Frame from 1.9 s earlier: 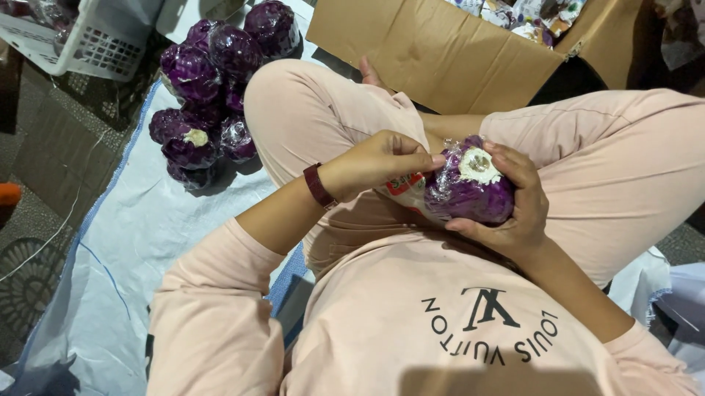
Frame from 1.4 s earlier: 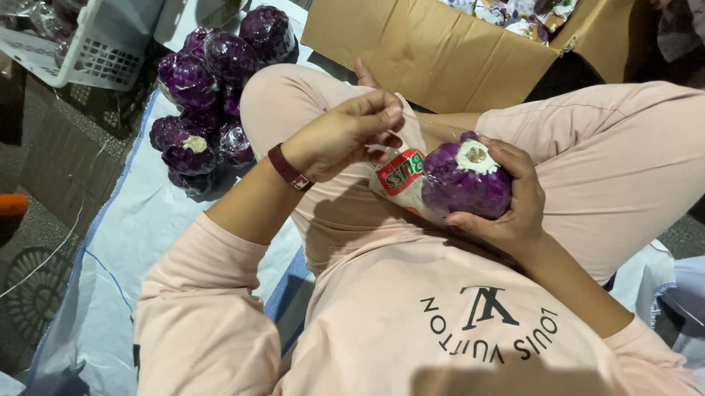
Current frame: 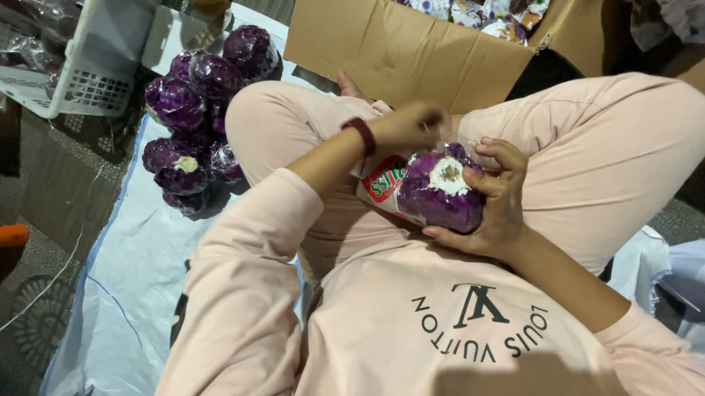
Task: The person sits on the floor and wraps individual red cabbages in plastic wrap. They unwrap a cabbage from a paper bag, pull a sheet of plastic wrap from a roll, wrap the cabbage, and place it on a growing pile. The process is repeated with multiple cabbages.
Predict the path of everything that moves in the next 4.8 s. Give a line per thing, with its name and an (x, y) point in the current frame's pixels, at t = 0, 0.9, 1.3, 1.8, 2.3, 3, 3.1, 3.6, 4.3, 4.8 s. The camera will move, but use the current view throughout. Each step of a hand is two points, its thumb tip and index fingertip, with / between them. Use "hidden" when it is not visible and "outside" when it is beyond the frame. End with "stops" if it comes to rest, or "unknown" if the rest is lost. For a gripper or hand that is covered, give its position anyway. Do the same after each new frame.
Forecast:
red cabbage: (441, 189) (439, 187) (439, 184) (458, 158) (457, 159) (482, 174) (482, 172) (486, 166) (454, 148) (444, 122)
black utility knife: hidden hidden hidden hidden hidden hidden hidden hidden (646, 263) (585, 272)
left hand: (440, 143)/(444, 132) (448, 130)/(442, 144) (427, 134)/(428, 123) (398, 166)/(401, 171) (408, 137)/(402, 140) (434, 138)/(429, 146) (436, 143)/(430, 143) (474, 234)/(508, 137) (446, 202)/(460, 95) (440, 147)/(443, 77)
right hand: (423, 229)/(467, 174) (423, 228)/(456, 162) (429, 228)/(454, 156) (453, 193)/(469, 111) (465, 179)/(469, 104) (523, 161)/(469, 125) (527, 153)/(473, 126) (510, 123)/(467, 123) (698, 149)/(683, 132) (605, 230)/(617, 225)

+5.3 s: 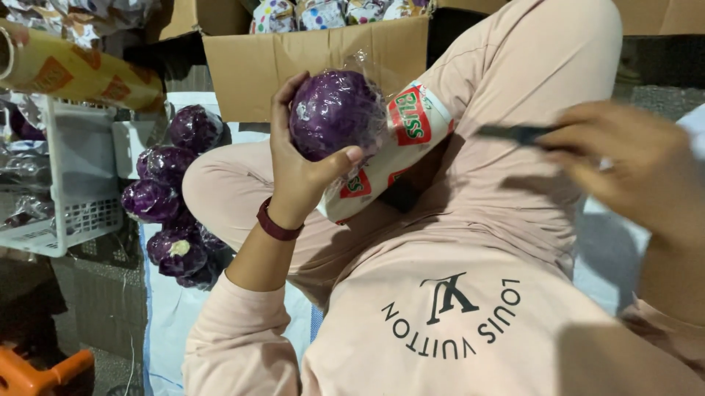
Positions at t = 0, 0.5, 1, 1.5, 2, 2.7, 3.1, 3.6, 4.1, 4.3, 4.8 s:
red cabbage: (336, 116) (326, 111) (327, 107) (324, 117) (311, 129) (307, 109) (235, 2) (307, 89) (343, 100) (348, 108) (359, 148)
white Bliss plastic wrap roll: (386, 154) (386, 154) (386, 154) (386, 154) (386, 154) (381, 149) (391, 159) (388, 180) stops
black utility knife: (540, 135) (478, 147) (482, 152) (505, 116) (585, 16) (587, 81) stops
left hand: (357, 149)/(306, 78) (347, 139)/(294, 74) (350, 138)/(293, 70) (345, 146)/(290, 82) (324, 156)/(278, 97) (310, 125)/(265, 78) (194, 39)/outside (318, 150)/(233, 21) (384, 153)/(273, 57) (394, 156)/(282, 68) (405, 203)/(293, 115)
right hand: (559, 149)/(557, 135) (498, 160)/(471, 141) (457, 165)/(437, 140) (458, 128)/(467, 111) (555, 40)/(598, 32) (376, 148)/(377, 122) (366, 137)/(374, 139) (442, 36)/(450, 11) (377, 92)/(391, 48) outside/(410, 31) (377, 24)/(389, 58)

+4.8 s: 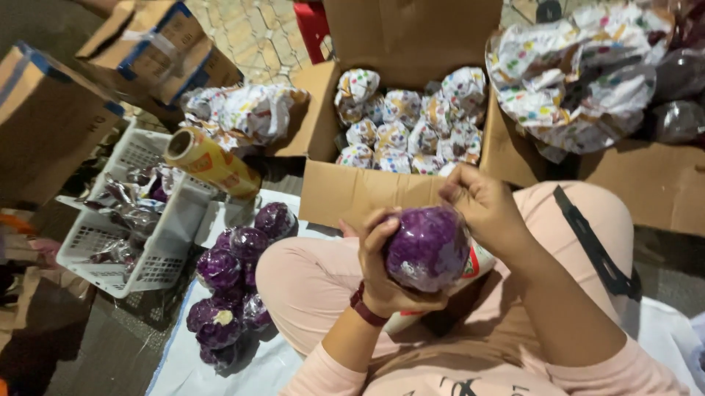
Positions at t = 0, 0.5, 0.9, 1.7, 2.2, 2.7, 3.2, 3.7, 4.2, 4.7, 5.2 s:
red cabbage: (426, 249) (390, 213) (408, 213) (449, 220) (436, 219) (443, 226) (452, 238) (437, 226) (434, 224) (441, 211) (419, 218)
left hand: (453, 298)/(389, 218) (359, 229)/(354, 211) (373, 215)/(340, 220) (439, 245)/(399, 182) (451, 263)/(400, 186) (462, 264)/(412, 199) (472, 272)/(426, 209) (461, 259)/(407, 202) (461, 252)/(405, 203) (353, 212)/(383, 193) (398, 240)/(400, 194)
right hand: (445, 178)/(449, 198) (521, 152)/(518, 139) (453, 226)/(415, 174) (492, 170)/(455, 180) (509, 170)/(476, 170) (487, 188)/(484, 196) (475, 177)/(483, 183) (462, 199)/(469, 197) (458, 191)/(464, 183) (442, 258)/(459, 176) (473, 269)/(471, 189)

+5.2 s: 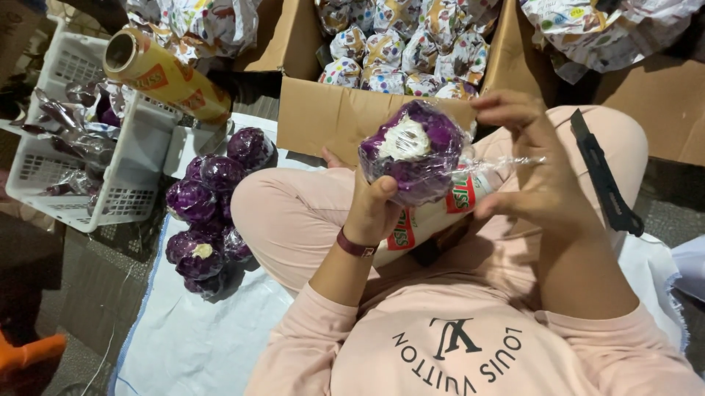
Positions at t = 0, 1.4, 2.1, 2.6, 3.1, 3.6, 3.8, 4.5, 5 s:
red cabbage: (413, 153) (418, 166) (443, 178) (416, 171) (423, 178) (426, 173) (417, 181) (401, 177) (163, 184)
left hand: (388, 180)/(391, 124) (408, 210)/(383, 131) (406, 228)/(402, 144) (387, 208)/(355, 136) (375, 208)/(386, 127) (391, 178)/(412, 126) (412, 175)/(421, 138) (414, 159)/(427, 138) (193, 175)/(184, 171)
right hand: (475, 215)/(482, 118) (502, 156)/(506, 159) (466, 110)/(463, 118) (407, 96)/(412, 110) (423, 108)/(420, 82) (434, 106)/(437, 60) (426, 110)/(429, 63) (419, 191)/(410, 121) (506, 124)/(505, 95)

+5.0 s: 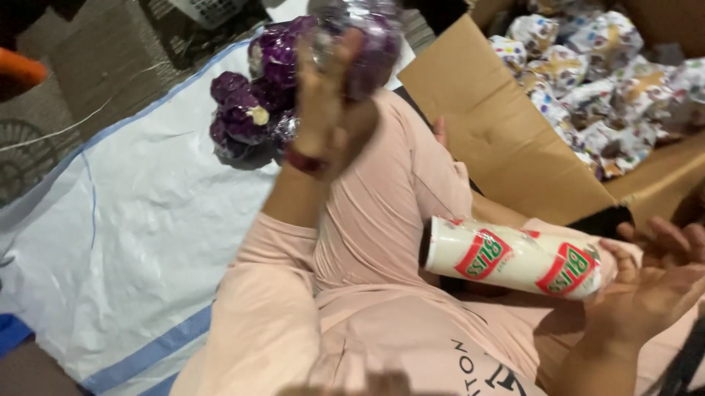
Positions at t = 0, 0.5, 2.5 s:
red cabbage: (358, 44) (281, 129) (306, 152)
left hand: (357, 49)/(334, 29) (307, 148)/(273, 109) (598, 132)/(591, 143)
right hand: (694, 267)/(693, 230) (614, 234)/(636, 217) (700, 103)/(682, 94)

